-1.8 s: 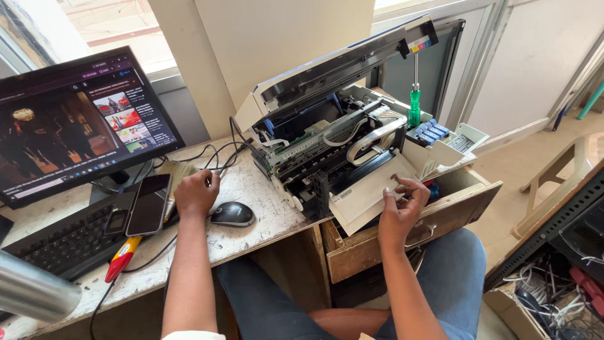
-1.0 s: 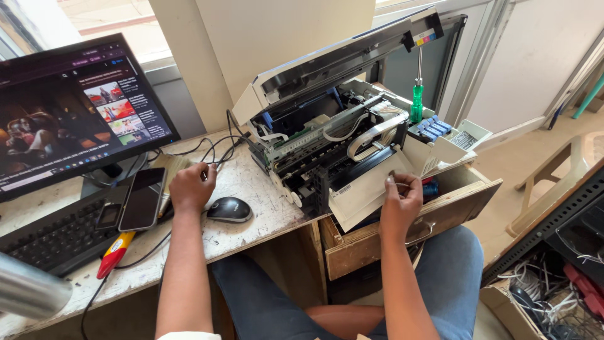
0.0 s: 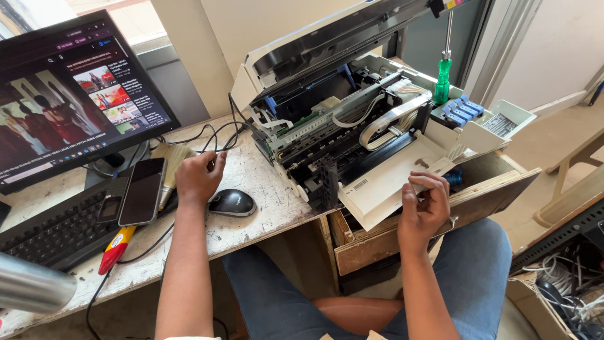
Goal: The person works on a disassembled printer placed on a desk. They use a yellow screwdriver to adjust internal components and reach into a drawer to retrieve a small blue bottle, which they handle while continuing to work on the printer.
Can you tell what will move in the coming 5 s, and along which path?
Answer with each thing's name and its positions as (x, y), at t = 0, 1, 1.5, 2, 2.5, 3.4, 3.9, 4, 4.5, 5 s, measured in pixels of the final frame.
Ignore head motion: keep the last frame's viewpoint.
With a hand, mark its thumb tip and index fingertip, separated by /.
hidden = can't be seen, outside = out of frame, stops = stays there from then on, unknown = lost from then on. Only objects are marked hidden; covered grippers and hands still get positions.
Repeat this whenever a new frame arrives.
wooden drawer: (444, 208) (444, 208) (444, 208) (444, 208) (417, 204) (428, 248) stops
long yellow screwdriver: hidden hidden hidden hidden hidden (437, 301) (437, 301) (437, 301) (431, 309) (441, 247)
left hand: (224, 154)/(218, 161) (222, 151)/(216, 164) (219, 147)/(212, 160) (169, 139)/(195, 141) (202, 151)/(214, 157) (197, 161)/(206, 171) (205, 151)/(217, 163) (205, 149)/(218, 163) (196, 143)/(209, 160) (198, 142)/(210, 155)
right hand: (406, 185)/(410, 181) (391, 179)/(396, 173) (398, 178)/(401, 176) (400, 180)/(399, 202) (376, 209)/(383, 219) (475, 267)/(466, 266) (471, 299)/(459, 292) (463, 304)/(448, 296) (436, 317)/(432, 305) (446, 258)/(436, 242)

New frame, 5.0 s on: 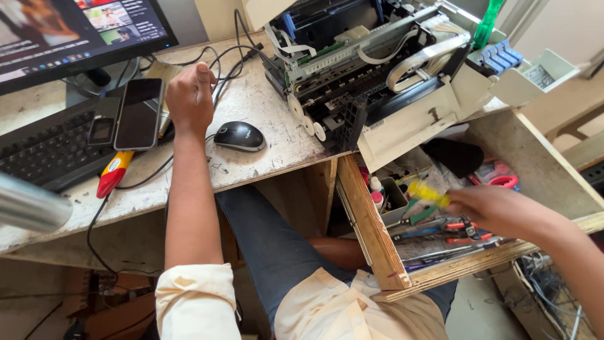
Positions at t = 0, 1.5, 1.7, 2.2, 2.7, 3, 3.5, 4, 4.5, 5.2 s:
long yellow screwdriver: (448, 201) (473, 175) (443, 177) (384, 184) (379, 187) (376, 190) (381, 189) (382, 182) (383, 187) (394, 185)
left hand: (204, 64)/(214, 85) (378, 179)/(373, 170) (362, 166)/(361, 157) (163, 172)/(168, 155) (76, 197)/(84, 188) (85, 196)/(94, 189) (81, 202)/(92, 184) (82, 205)/(77, 181) (73, 204)/(84, 184) (126, 154)/(138, 126)
right hand: (453, 212)/(443, 197) (559, 171)/(561, 164) (517, 184)/(517, 188) (425, 220)/(421, 199) (422, 226)/(417, 204) (420, 229)/(418, 206) (420, 230)/(417, 205) (424, 222)/(420, 200) (422, 226)/(420, 203) (428, 226)/(427, 202)

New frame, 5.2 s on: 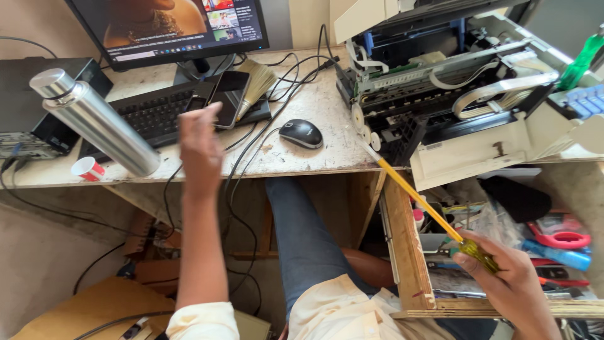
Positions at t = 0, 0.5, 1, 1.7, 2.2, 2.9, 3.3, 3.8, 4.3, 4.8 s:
long yellow screwdriver: (429, 208) (535, 155) (507, 171) (498, 170) (495, 170) (497, 170) (499, 166) (525, 160) (545, 200) (535, 177)
left hand: (204, 125)/(218, 105) (379, 91)/(394, 74) (421, 62)/(427, 58) (436, 63)/(444, 66) (436, 64)/(444, 69) (437, 69)/(440, 77) (436, 69)/(444, 70) (368, 86)/(367, 86) (361, 87)/(361, 87) (364, 89)/(366, 89)
right hand: (456, 256)/(461, 233) (538, 227)/(547, 211) (523, 232)/(533, 215) (517, 230)/(530, 212) (516, 229)/(527, 212) (518, 226)/(537, 210) (519, 225)/(534, 210) (541, 216)/(562, 202) (573, 262)/(592, 244) (558, 228)/(576, 213)

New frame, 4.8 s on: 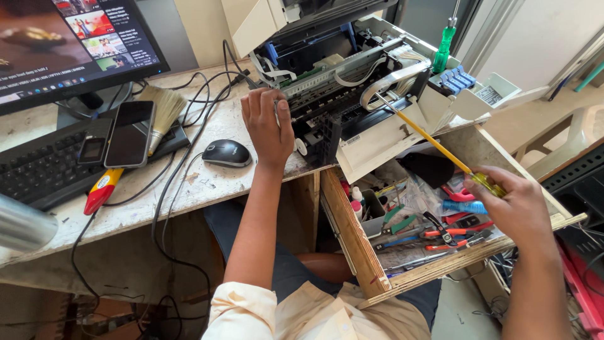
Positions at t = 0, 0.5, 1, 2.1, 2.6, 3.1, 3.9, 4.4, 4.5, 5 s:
long yellow screwdriver: (441, 148) (424, 131) (417, 127) (450, 124) (449, 106) (463, 116) (473, 134) (449, 139) (446, 141) (443, 142)
left hand: (282, 99)/(283, 99) (284, 99)/(285, 98) (285, 99)/(285, 100) (287, 99)/(288, 101) (288, 100)/(289, 102) (289, 98)/(291, 100) (346, 105)/(342, 100) (348, 73)/(355, 75) (345, 75)/(352, 80) (348, 87)/(360, 81)
right hand: (467, 186)/(475, 170) (448, 168)/(457, 152) (439, 161)/(448, 146) (471, 141)/(488, 128) (459, 121)/(468, 106) (493, 138)/(505, 126) (500, 160)/(520, 146) (475, 169)/(492, 157) (471, 171)/(488, 160) (469, 173)/(485, 164)

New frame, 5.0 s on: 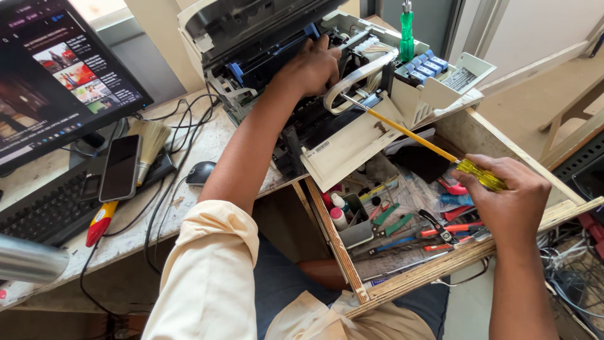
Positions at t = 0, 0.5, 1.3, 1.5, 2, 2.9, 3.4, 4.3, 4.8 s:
long yellow screwdriver: (423, 142) (422, 141) (426, 144) (425, 145) (424, 143) (410, 127) (405, 123) (399, 125) (389, 126)
left hand: (322, 94)/(334, 86) (320, 95)/(337, 84) (332, 101)/(337, 93) (328, 101)/(334, 89) (337, 98)/(336, 92) (320, 79)/(327, 79) (326, 74)/(328, 74) (323, 75)/(327, 78) (309, 70)/(321, 80)
right hand: (455, 172)/(471, 161) (453, 171)/(469, 161) (457, 174)/(473, 162) (457, 174)/(473, 163) (458, 175)/(473, 163) (449, 163)/(457, 145) (443, 159)/(451, 143) (435, 158)/(445, 141) (423, 157)/(430, 140)

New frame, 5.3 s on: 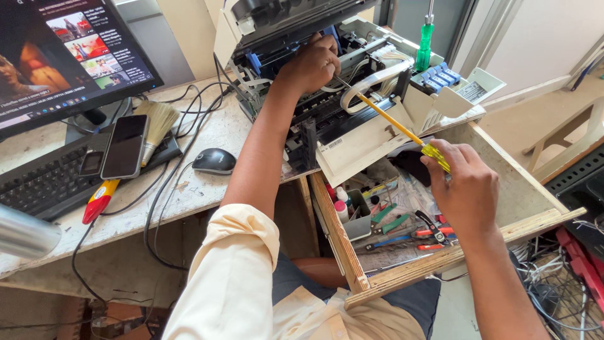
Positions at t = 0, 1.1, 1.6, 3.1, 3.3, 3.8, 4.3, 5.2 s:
long yellow screwdriver: (396, 124) (395, 125) (395, 126) (393, 128) (395, 132) (396, 128) (398, 130) (411, 130)
left hand: (330, 66)/(334, 79) (329, 66)/(332, 80) (329, 67)/(333, 79) (331, 64)/(338, 68) (340, 54)/(346, 56) (433, 155)/(433, 168) (403, 133)/(417, 128) (409, 127)/(418, 128)
right hand: (424, 157)/(432, 141) (423, 156)/(430, 142) (422, 154)/(430, 143) (413, 158)/(434, 155) (416, 156)/(430, 157) (433, 163)/(442, 158) (427, 172)/(445, 156) (458, 178)/(467, 181)

